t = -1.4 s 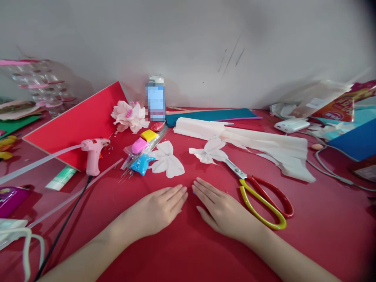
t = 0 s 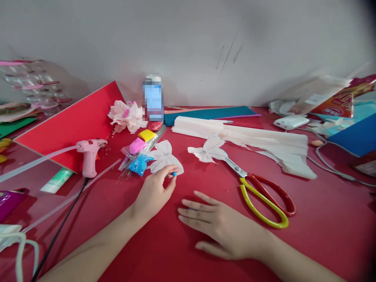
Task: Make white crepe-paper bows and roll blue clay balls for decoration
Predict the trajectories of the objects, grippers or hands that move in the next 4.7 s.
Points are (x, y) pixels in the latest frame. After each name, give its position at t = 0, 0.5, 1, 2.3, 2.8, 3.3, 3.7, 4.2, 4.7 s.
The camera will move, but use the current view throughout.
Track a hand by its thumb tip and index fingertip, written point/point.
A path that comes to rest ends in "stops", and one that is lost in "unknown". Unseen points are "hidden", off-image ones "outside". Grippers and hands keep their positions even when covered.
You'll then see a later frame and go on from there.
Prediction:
small blue clay ball: hidden (198, 194) (205, 189) hidden hidden hidden (196, 196) stops
tiny blue clay piece: (175, 174) (176, 175) (181, 186) hidden hidden hidden hidden hidden hidden
left hand: (174, 177)/(179, 169) (178, 178)/(179, 170) (181, 188)/(184, 178) (177, 181)/(186, 170) (170, 180)/(179, 171) (171, 178)/(181, 172) (169, 179)/(181, 172) (192, 200)/(199, 189) (192, 199)/(201, 188)
right hand: (196, 235)/(179, 212) (197, 209)/(188, 184) (205, 192)/(200, 187) (203, 218)/(184, 195) (203, 217)/(185, 193) (200, 233)/(183, 195) (200, 219)/(187, 191) (207, 194)/(197, 190) (197, 198)/(189, 197)

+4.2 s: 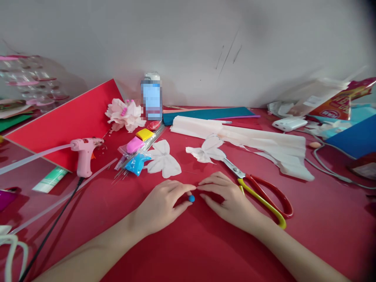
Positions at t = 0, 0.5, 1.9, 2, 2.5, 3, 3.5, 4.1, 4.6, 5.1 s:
small blue clay ball: (192, 199) (192, 198) hidden hidden hidden hidden hidden (172, 202) (174, 205) (175, 203)
left hand: (189, 201)/(197, 190) (189, 200)/(198, 189) (168, 175)/(166, 162) (167, 175)/(164, 163) (161, 169)/(162, 162) (161, 172)/(163, 164) (138, 161)/(142, 161) (138, 161)/(142, 162) (141, 164)/(146, 166) (146, 167)/(152, 170)
right hand: (204, 195)/(195, 191) (194, 199)/(186, 198) (173, 233)/(165, 196) (179, 219)/(172, 187) (174, 228)/(168, 187) (173, 239)/(165, 195) (181, 258)/(168, 206) (168, 255)/(159, 205) (177, 259)/(165, 209) (184, 247)/(171, 206)

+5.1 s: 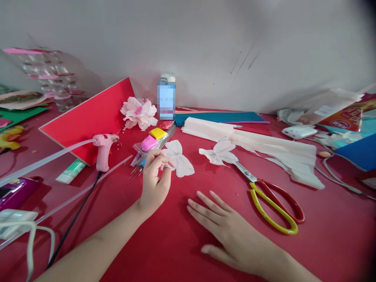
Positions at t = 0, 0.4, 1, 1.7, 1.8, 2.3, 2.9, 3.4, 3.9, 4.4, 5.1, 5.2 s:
small blue clay ball: (191, 202) (191, 201) (195, 195) (196, 186) (196, 184) (202, 186) (199, 187) (198, 188) hidden hidden hidden hidden
plastic bag of blue clay: (145, 162) (145, 162) (145, 162) (145, 162) (145, 162) (145, 162) (156, 159) (155, 156) (192, 184) (194, 194) (197, 197) (198, 196)
left hand: (166, 166)/(173, 169) (166, 167)/(174, 170) (195, 196)/(198, 184) (201, 193)/(198, 178) (200, 189)/(197, 173) (196, 181)/(198, 171) (164, 159)/(150, 145) (158, 156)/(152, 142) (188, 185)/(196, 168) (202, 205)/(199, 181) (208, 210)/(199, 187) (208, 209)/(199, 187)
right hand: (202, 244)/(188, 204) (201, 225)/(188, 199) (212, 201)/(200, 188) (214, 188)/(201, 180) (210, 188)/(199, 176) (203, 189)/(199, 182) (201, 191)/(193, 185) (200, 192)/(195, 185) (212, 191)/(205, 182) (206, 194)/(199, 188) (204, 204)/(205, 211) (205, 204)/(204, 208)

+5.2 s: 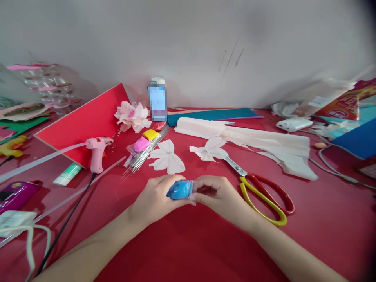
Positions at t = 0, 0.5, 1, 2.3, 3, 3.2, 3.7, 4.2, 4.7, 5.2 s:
plastic bag of blue clay: (180, 190) (182, 193) (188, 190) (149, 156) (140, 162) stops
stretchy blue clay lump: hidden hidden hidden (202, 169) (188, 180) (187, 182) (184, 177) (174, 166) (180, 172) (173, 165)
left hand: (193, 202)/(185, 182) (195, 203)/(183, 188) (202, 205)/(192, 192) (156, 163)/(146, 144) (188, 188)/(193, 175) (186, 187)/(187, 181) (184, 185)/(190, 169) (177, 169)/(176, 177) (176, 176)/(185, 168) (176, 171)/(178, 161)
right hand: (189, 197)/(189, 201) (185, 201)/(181, 194) (193, 185)/(191, 187) (208, 167)/(204, 164) (193, 181)/(189, 174) (198, 175)/(191, 168) (204, 174)/(193, 163) (205, 174)/(194, 162) (207, 176)/(197, 160) (209, 171)/(196, 160)

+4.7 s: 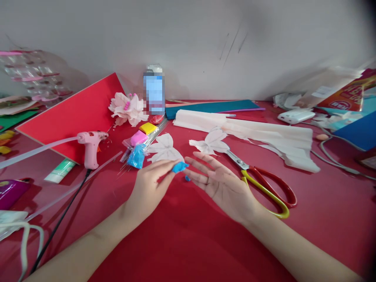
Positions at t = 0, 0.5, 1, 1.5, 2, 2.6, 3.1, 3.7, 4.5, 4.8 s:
stretchy blue clay lump: (179, 167) (172, 159) (182, 175) (185, 169) (191, 174) (188, 171) (189, 184) stops
left hand: (175, 170)/(184, 163) (174, 166)/(177, 155) (184, 177)/(188, 177) (183, 171)/(192, 170) (188, 173)/(201, 175) (182, 167)/(189, 172) (197, 188)/(200, 190) (186, 171)/(196, 181) (184, 169)/(192, 180) (199, 188)/(201, 194)
right hand: (208, 170)/(197, 154) (210, 165)/(196, 153) (186, 189)/(182, 166) (195, 171)/(191, 169) (190, 180)/(189, 161) (197, 169)/(195, 166) (189, 183)/(182, 179) (186, 192)/(187, 155) (187, 195)/(193, 148) (186, 182)/(181, 190)

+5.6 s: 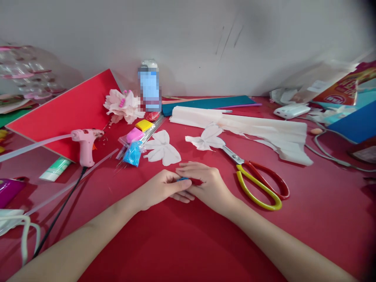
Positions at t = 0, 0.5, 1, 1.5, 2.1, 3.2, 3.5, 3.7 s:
stretchy blue clay lump: (183, 179) (180, 171) (181, 176) (181, 179) (188, 183) (185, 168) (187, 182) (186, 173)
left hand: (195, 181)/(196, 192) (176, 161)/(181, 173) (188, 177)/(190, 185) (194, 183)/(196, 192) (201, 192)/(202, 197) (185, 169)/(189, 172) (199, 191)/(199, 194) (186, 181)/(187, 182)
right hand: (181, 183)/(174, 177) (187, 189)/(185, 157) (184, 180)/(186, 188) (180, 183)/(181, 187) (182, 185)/(176, 178) (189, 185)/(191, 149) (184, 182)/(191, 187) (190, 178)/(199, 176)

